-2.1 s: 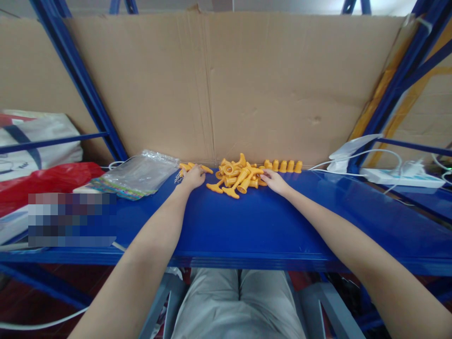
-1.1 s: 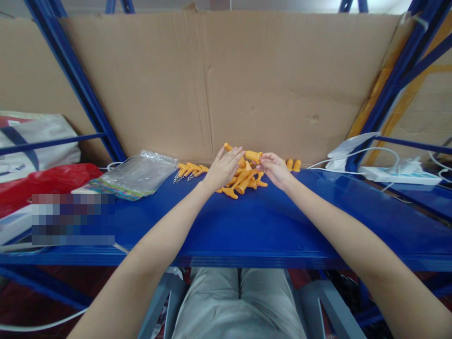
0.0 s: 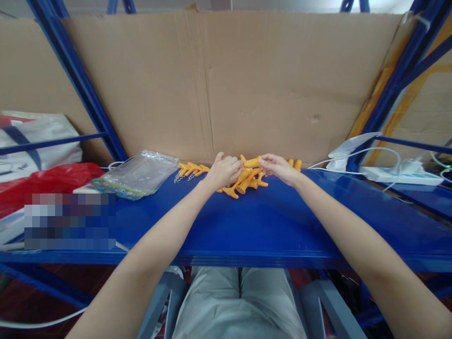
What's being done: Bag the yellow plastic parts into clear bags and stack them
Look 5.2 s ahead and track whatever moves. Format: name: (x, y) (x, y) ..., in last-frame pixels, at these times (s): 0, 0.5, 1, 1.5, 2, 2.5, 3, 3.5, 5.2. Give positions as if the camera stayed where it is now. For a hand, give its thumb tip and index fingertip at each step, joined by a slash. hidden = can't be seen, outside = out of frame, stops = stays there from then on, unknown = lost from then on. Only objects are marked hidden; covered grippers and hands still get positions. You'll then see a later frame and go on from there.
yellow T-handle corkscrew: (239, 165) (241, 166) (241, 166) (217, 158) (204, 164) (205, 162) (203, 161) (202, 163) hidden
yellow plastic corkscrew sleeve: (252, 163) (254, 164) (260, 157) (284, 171) (280, 169) (276, 167) stops
left hand: (241, 167)/(241, 167) (242, 168)/(241, 169) (245, 163)/(245, 165) (222, 156)/(221, 157) (205, 162)/(209, 160) (203, 166)/(208, 166) (202, 172)/(205, 165) (206, 178)/(207, 166) (212, 164)/(220, 158)
right hand: (256, 161)/(258, 163) (257, 167)/(256, 159) (270, 157)/(261, 152) (280, 172)/(289, 173) unknown

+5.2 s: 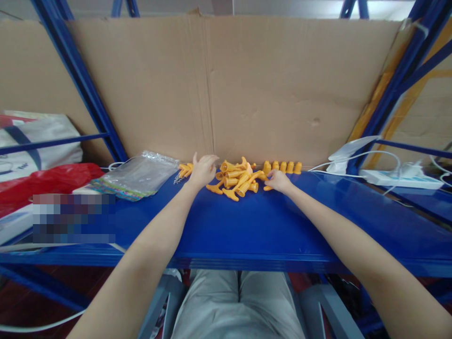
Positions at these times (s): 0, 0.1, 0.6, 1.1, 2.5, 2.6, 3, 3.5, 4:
yellow T-handle corkscrew: hidden (268, 183) (262, 165) (248, 169) (238, 170) (239, 170) (236, 171) (235, 173) (233, 175)
yellow plastic corkscrew sleeve: hidden (262, 170) (281, 152) (268, 165) (252, 169) (252, 169) (251, 169) (253, 167) (256, 165)
left hand: (212, 165)/(221, 160) (214, 165)/(223, 160) (234, 164)/(238, 160) (248, 176)/(251, 165) (239, 173)/(238, 176) (240, 173)/(239, 176) (241, 173)/(240, 176) (245, 174)/(245, 178) (250, 169)/(249, 176)

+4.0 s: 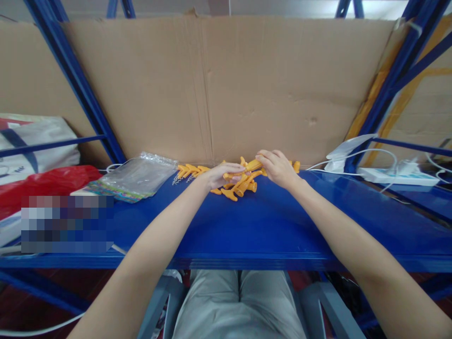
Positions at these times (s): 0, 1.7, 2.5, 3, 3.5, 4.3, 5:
yellow T-handle corkscrew: (232, 175) (202, 159) (201, 167) (207, 168) (196, 167) (193, 167) hidden
yellow plastic corkscrew sleeve: (254, 165) hidden (282, 169) stops
left hand: (248, 169)/(247, 175) (207, 159)/(208, 157) (203, 180)/(206, 173) (201, 177)/(206, 175) (197, 180)/(201, 170) (194, 175)/(196, 173) (228, 167)/(235, 161)

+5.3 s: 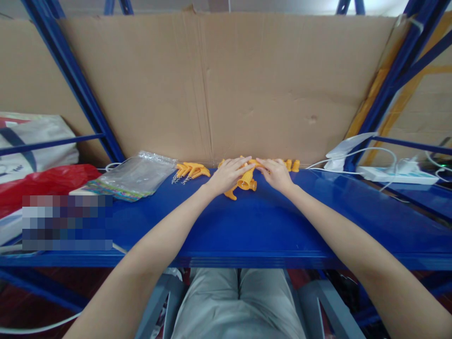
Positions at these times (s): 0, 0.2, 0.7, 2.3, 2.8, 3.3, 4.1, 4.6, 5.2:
yellow T-handle corkscrew: (253, 164) (248, 167) (235, 163) (215, 156) (192, 163) (204, 161) (207, 166) stops
yellow plastic corkscrew sleeve: (246, 181) (249, 186) (250, 164) (293, 165) (294, 169) (292, 169) stops
left hand: (239, 175)/(254, 166) (244, 173)/(254, 170) (235, 164)/(241, 161) (224, 153)/(221, 157) (201, 159)/(200, 161) (202, 169)/(206, 165) (204, 179)/(208, 173) (202, 176)/(204, 174) (203, 174)/(205, 175)
right hand: (258, 166)/(253, 160) (250, 168)/(245, 164) (259, 149)/(251, 160) (289, 167)/(294, 168) (293, 173)/(291, 175) unknown

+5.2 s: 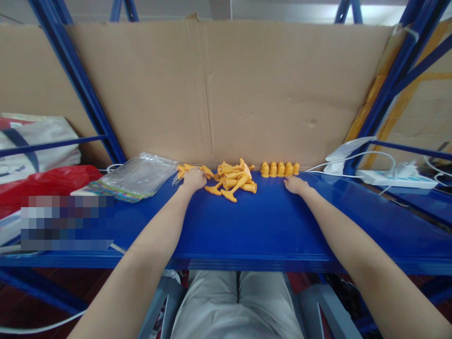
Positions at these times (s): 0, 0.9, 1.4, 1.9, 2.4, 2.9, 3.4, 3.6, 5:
yellow T-handle corkscrew: (229, 196) (229, 196) (229, 196) (237, 180) (238, 179) (232, 177) (236, 174) (236, 175) (228, 180)
yellow plastic corkscrew sleeve: (242, 182) (242, 182) (242, 181) (250, 174) (248, 175) (247, 173) (250, 170) (249, 171) (246, 173)
left hand: (203, 176)/(205, 177) (226, 166)/(228, 168) (236, 187)/(236, 186) (241, 179)/(241, 177) (242, 179)/(242, 176) (240, 177)/(239, 176) (242, 172)/(244, 170) (241, 173)/(244, 171) (244, 169)/(240, 176)
right hand: (284, 179)/(285, 178) (246, 180)/(246, 176) (247, 180)/(247, 178) (248, 176)/(247, 171) (250, 176)/(246, 173) (249, 175)/(245, 170) stops

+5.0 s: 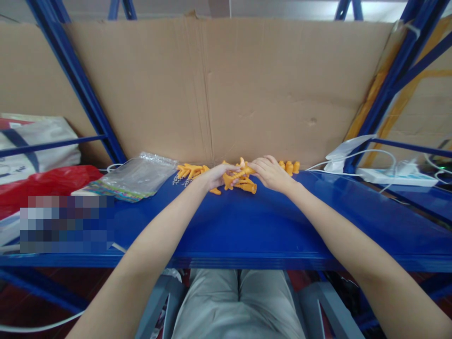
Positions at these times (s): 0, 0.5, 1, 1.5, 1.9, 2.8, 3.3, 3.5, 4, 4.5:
yellow T-handle corkscrew: (228, 179) (217, 164) (206, 165) (204, 158) (207, 160) (199, 169) hidden hidden hidden hidden
yellow plastic corkscrew sleeve: (246, 171) (293, 159) (298, 171) stops
yellow corkscrew with sleeve: hidden (236, 181) (236, 181) (236, 181) (236, 181) (236, 181) (236, 181) (236, 181) (238, 179) (256, 163)
left hand: (244, 168)/(240, 175) (225, 156)/(225, 159) (211, 161)/(209, 159) (206, 162)/(208, 158) (206, 174)/(210, 168) (198, 173)/(197, 172) (205, 168)/(207, 166) (219, 172)/(223, 170) (238, 178)/(233, 184) (242, 176)/(249, 167)
right hand: (253, 173)/(245, 166) (290, 161)/(292, 158) (295, 175)/(300, 173) (297, 178)/(294, 175) (296, 178)/(292, 177) (295, 179)/(292, 177) (266, 173)/(264, 177) (248, 182)/(243, 179) (241, 189)/(236, 177) (254, 165)/(257, 161)

